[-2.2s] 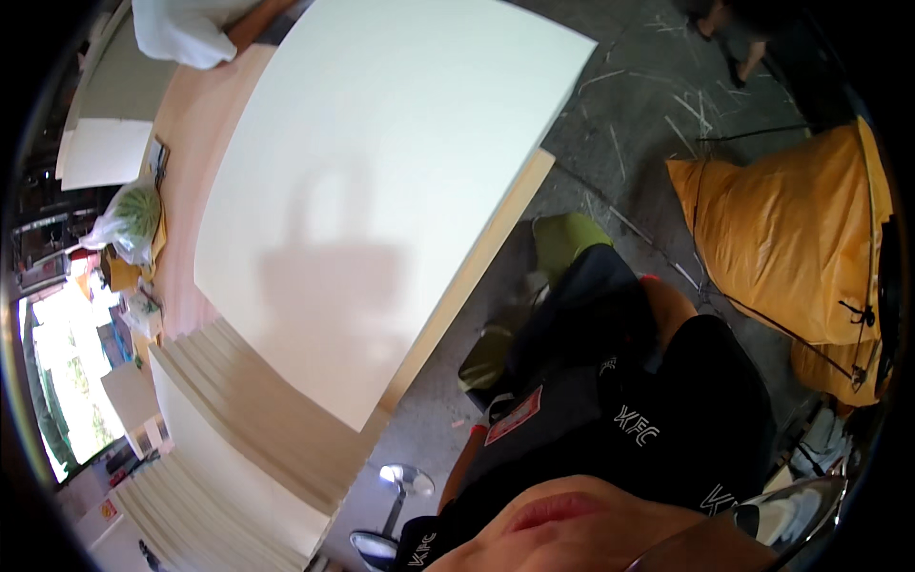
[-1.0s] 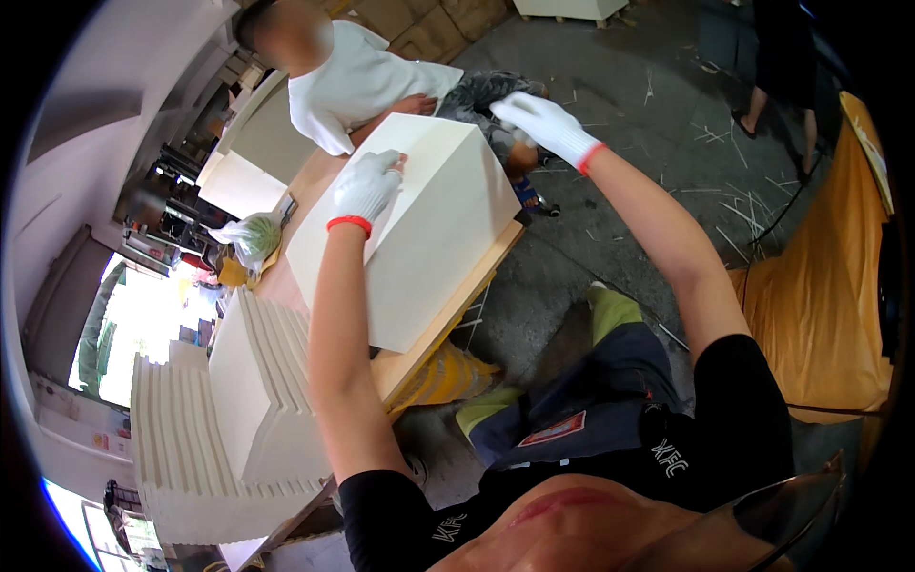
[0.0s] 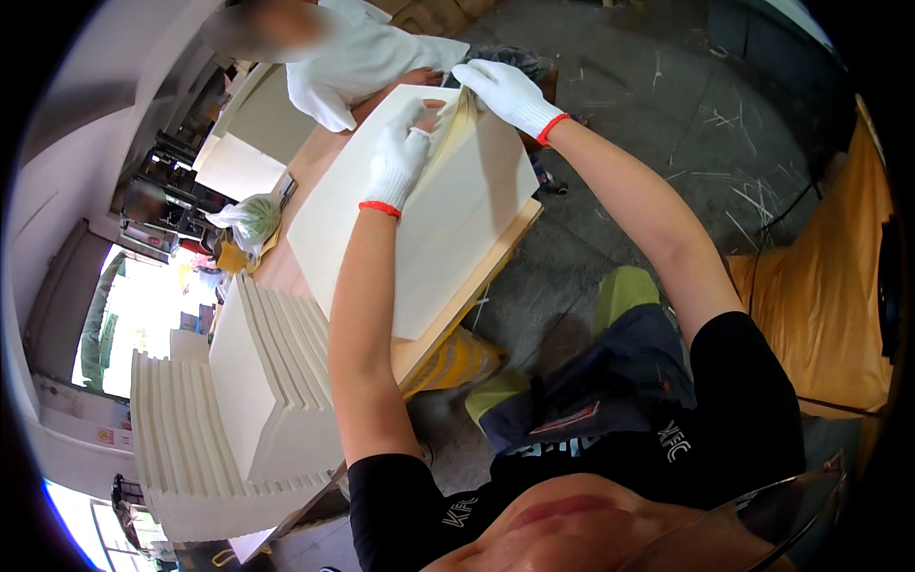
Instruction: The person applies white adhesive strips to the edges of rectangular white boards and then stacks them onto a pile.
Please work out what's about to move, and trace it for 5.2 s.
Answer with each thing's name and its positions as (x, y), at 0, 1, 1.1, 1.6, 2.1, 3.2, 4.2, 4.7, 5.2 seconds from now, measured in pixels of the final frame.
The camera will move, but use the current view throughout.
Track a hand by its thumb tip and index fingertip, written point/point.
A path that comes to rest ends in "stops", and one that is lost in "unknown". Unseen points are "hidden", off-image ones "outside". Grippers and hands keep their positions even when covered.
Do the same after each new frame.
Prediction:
left hand: (436, 124)/(440, 106) (453, 135)/(440, 111) (452, 134)/(440, 110) (445, 132)/(441, 112) (443, 126)/(441, 110) (444, 126)/(440, 109) (427, 123)/(432, 106) (436, 121)/(443, 110) (438, 125)/(440, 106)
right hand: (457, 71)/(465, 81) (464, 74)/(474, 85) (462, 74)/(473, 86) (462, 76)/(474, 86) (458, 79)/(475, 86) (457, 79)/(472, 90) (475, 105)/(499, 97) (462, 74)/(461, 80) (461, 78)/(467, 84)

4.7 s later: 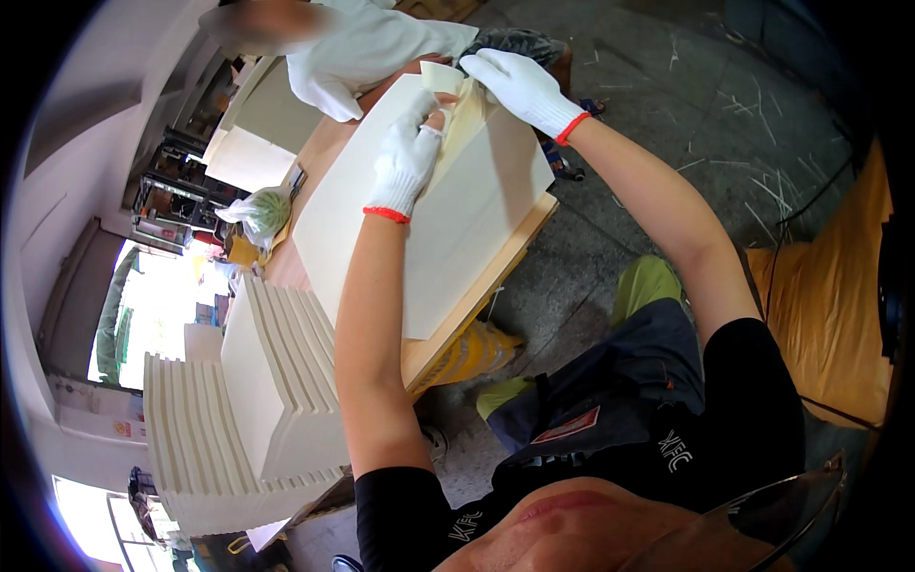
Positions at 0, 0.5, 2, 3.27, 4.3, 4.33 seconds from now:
left hand: (443, 114)/(450, 101) (445, 117)/(446, 97) (461, 124)/(451, 102) (435, 122)/(444, 97) (451, 120)/(449, 99) (454, 120)/(450, 100)
right hand: (468, 62)/(469, 68) (468, 66)/(475, 72) (468, 69)/(480, 75) (477, 91)/(491, 77) (471, 69)/(476, 72) (472, 68)/(477, 71)

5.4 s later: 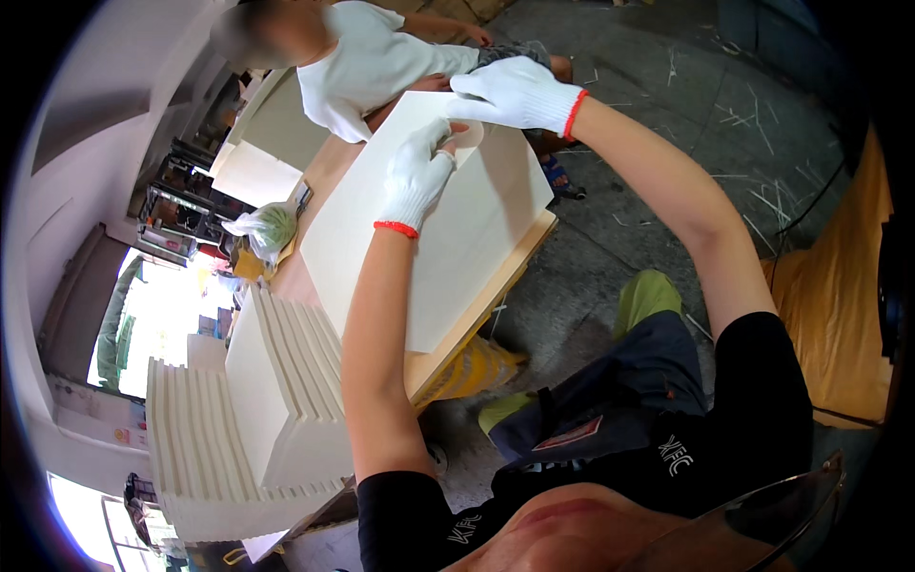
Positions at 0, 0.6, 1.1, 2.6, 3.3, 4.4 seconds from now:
left hand: (450, 149)/(461, 132) (464, 139)/(471, 120) (457, 143)/(465, 130) (464, 141)/(454, 119) (449, 135)/(447, 113) (459, 140)/(453, 122)
right hand: (458, 105)/(476, 94) (490, 74)/(495, 76) (493, 101)/(518, 96) (472, 85)/(477, 92) stops

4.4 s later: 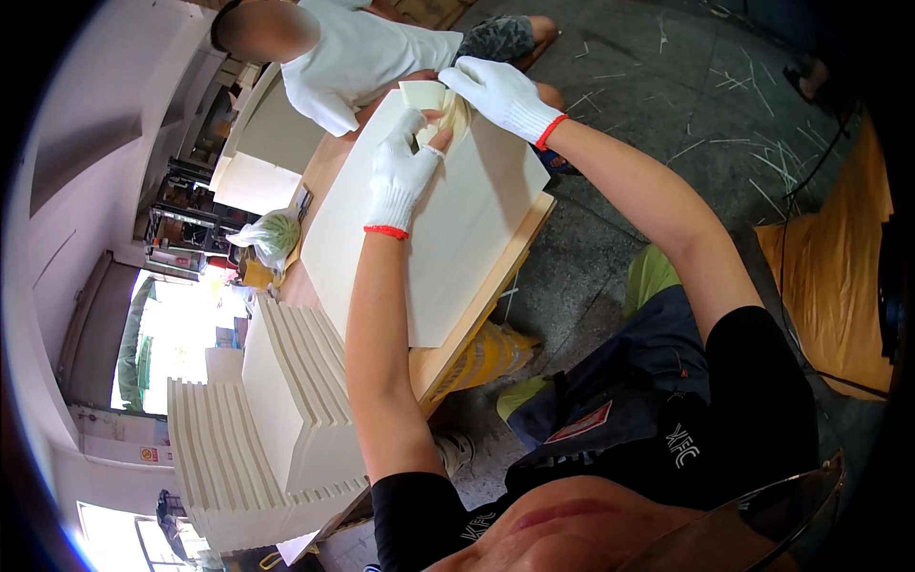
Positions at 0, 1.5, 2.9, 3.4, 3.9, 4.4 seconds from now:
right hand: (445, 75)/(462, 83) (444, 78)/(461, 85) (442, 95)/(445, 84) (451, 77)/(449, 81) stops

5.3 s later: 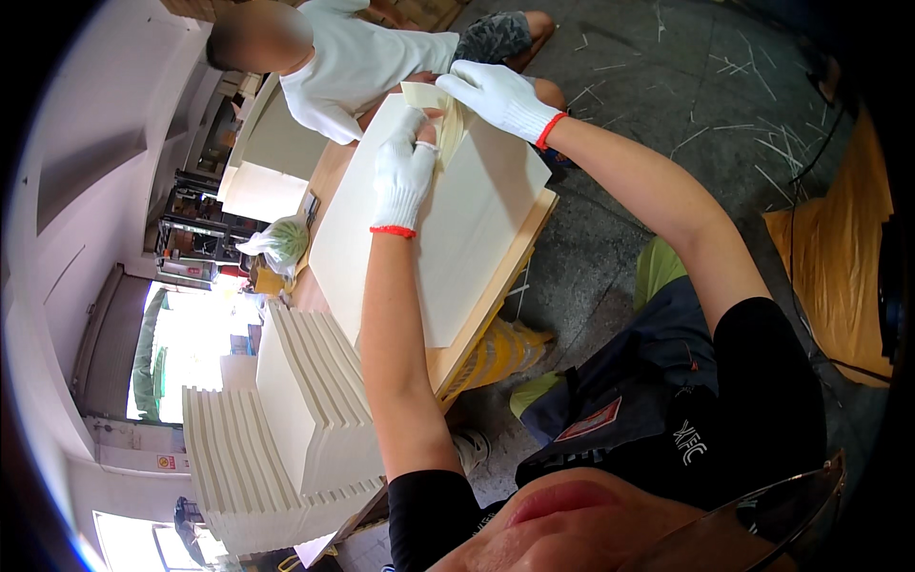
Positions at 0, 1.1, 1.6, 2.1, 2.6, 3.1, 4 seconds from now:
left hand: (436, 132)/(434, 117) (447, 133)/(435, 109) (423, 136)/(421, 98) (426, 130)/(429, 118) (440, 135)/(432, 114) (448, 135)/(436, 112) (439, 124)/(431, 103)
right hand: (444, 83)/(454, 85) (442, 85)/(449, 85) (460, 104)/(489, 93) (443, 87)/(445, 85) (448, 89)/(448, 89) (448, 87)/(445, 86) (450, 87)/(454, 88)

